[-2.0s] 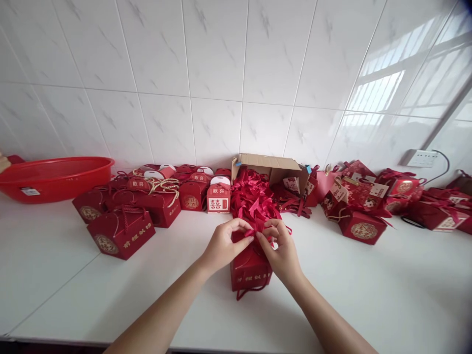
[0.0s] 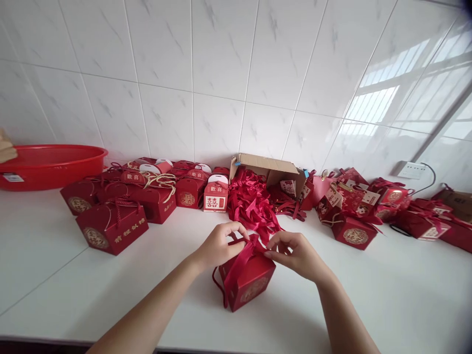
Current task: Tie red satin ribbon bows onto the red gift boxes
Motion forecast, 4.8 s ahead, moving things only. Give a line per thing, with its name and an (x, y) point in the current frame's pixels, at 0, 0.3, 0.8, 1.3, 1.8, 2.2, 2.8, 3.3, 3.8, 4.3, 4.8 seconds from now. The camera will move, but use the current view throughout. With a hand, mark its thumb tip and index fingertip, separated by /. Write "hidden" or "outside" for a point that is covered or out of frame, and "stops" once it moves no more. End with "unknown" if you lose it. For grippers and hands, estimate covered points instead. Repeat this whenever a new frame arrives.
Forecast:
left hand: (244, 242)/(249, 243) (245, 243)/(249, 243) (240, 243)/(250, 240) (242, 241)/(251, 231) (237, 239)/(250, 230) (250, 240)/(245, 248) (250, 239)/(240, 248) (255, 242)/(238, 249) (256, 250)/(238, 251) (256, 254)/(247, 252) (256, 243)/(250, 249)
right hand: (266, 254)/(268, 254) (266, 233)/(259, 238) (259, 246)/(245, 244) (260, 248)/(239, 251) (259, 251)/(240, 266) (258, 251)/(241, 269) (260, 249)/(246, 270) (260, 244)/(266, 244) (266, 245)/(277, 243) (268, 246)/(274, 243) (266, 246)/(270, 250)

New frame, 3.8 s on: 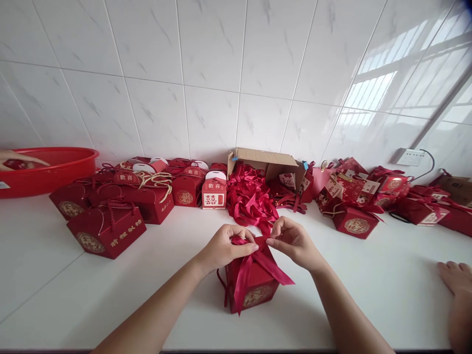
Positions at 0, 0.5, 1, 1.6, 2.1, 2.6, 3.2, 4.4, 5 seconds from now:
red gift box with gold lettering: (251, 281) (250, 281) (250, 279) (249, 274) (247, 278) (247, 271) (245, 272) (241, 274) (245, 272)
red satin ribbon: (254, 249) (255, 250) (255, 247) (254, 246) (254, 250) (251, 241) (251, 247) (243, 250) (247, 245)
left hand: (259, 247)/(239, 250) (258, 252)/(249, 250) (258, 240)/(252, 247) (256, 248)/(251, 246) (257, 250)/(247, 254) (251, 237)/(241, 241) (253, 246)/(250, 246) (253, 246)/(246, 244) (250, 234)/(242, 235)
right hand: (269, 242)/(279, 239) (270, 243)/(276, 239) (268, 243)/(272, 246) (271, 237)/(276, 242) (270, 237)/(277, 243) (271, 234)/(274, 239) (271, 232)/(275, 238) (239, 283)/(240, 268) (255, 294)/(249, 286)

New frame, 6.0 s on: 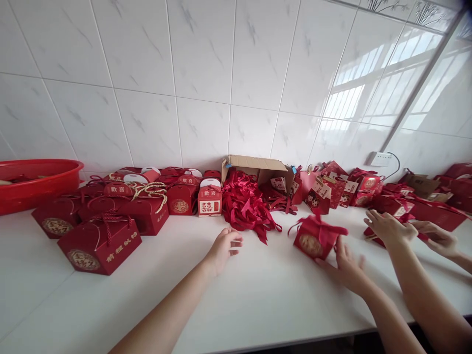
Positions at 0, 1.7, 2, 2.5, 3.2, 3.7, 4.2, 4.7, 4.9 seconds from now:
red gift box with gold lettering: (316, 239) (346, 216) stops
red satin ribbon: (320, 225) (349, 206) stops
red gift box with gold lettering: (100, 246) (100, 246) (119, 255) (220, 235) (231, 245) (233, 247) stops
red satin ribbon: hidden hidden (338, 208) (294, 233) (280, 252) (277, 255) (270, 258) (269, 259) (267, 261)

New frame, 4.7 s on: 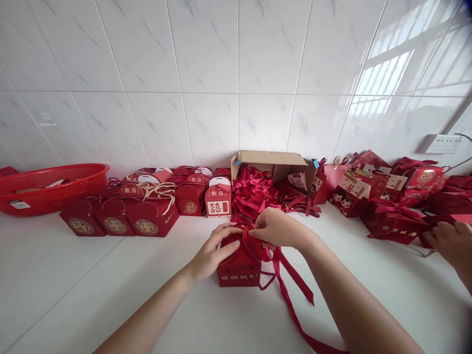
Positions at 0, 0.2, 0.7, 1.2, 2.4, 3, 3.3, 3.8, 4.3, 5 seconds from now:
red gift box with gold lettering: (240, 260) (240, 260) (238, 258) (238, 257) (246, 258) (252, 259) stops
red satin ribbon: (281, 278) (279, 280) (278, 281) (273, 272) (267, 257) (273, 266) (272, 264) (262, 241) (274, 250) (274, 252)
left hand: (239, 240)/(244, 232) (240, 238)/(244, 236) (239, 238)/(238, 239) (225, 225)/(225, 226) (223, 233)/(226, 223) (227, 232)/(229, 227) (229, 232)/(226, 244) (213, 225)/(210, 230) (234, 240)/(221, 249) (220, 264)/(221, 272)
right hand: (253, 235)/(267, 242) (249, 237)/(259, 244) (247, 238)/(257, 240) (239, 219)/(244, 230) (245, 221)/(251, 231) (239, 235)/(248, 243) (237, 238)/(247, 245) (267, 217)/(264, 220) (276, 243)/(287, 257) (280, 263)/(275, 263)

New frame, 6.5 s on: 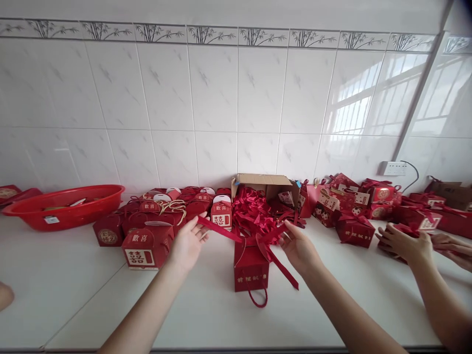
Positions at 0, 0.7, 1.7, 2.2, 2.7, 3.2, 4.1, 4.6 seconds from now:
red satin ribbon: (252, 239) (259, 229) (254, 205) (253, 213) (253, 212) (250, 248) stops
left hand: (200, 219)/(205, 214) (243, 191)/(243, 187) (254, 186)/(258, 194) (250, 201)/(245, 209) (252, 207)/(250, 208) (185, 268)/(182, 275) (245, 251)/(237, 246) (246, 251)/(237, 246)
right hand: (285, 222)/(286, 225) (275, 189)/(271, 191) (261, 187)/(258, 187) (257, 198)/(255, 207) (266, 201)/(260, 203) (308, 249)/(307, 249) (260, 248)/(254, 238) (255, 261)/(251, 243)

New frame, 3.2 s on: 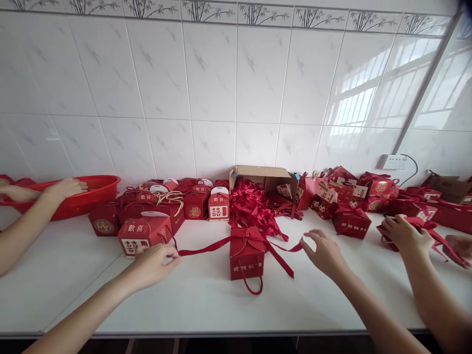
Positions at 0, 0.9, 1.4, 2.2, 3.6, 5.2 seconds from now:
red gift box with gold lettering: (247, 256) (246, 256) (246, 257) (248, 255) (248, 263) (250, 271)
red satin ribbon: (246, 238) (244, 237) (244, 238) (245, 235) (259, 227) (248, 239)
left hand: (181, 256)/(178, 263) (240, 240)/(233, 236) (241, 240)/(232, 236) (243, 238)/(232, 234) (255, 228)/(248, 213) unknown
right hand: (303, 239)/(302, 239) (255, 238)/(251, 228) (251, 250)/(247, 233) (249, 246)/(251, 233) (275, 228)/(274, 235) (248, 238)/(253, 253)

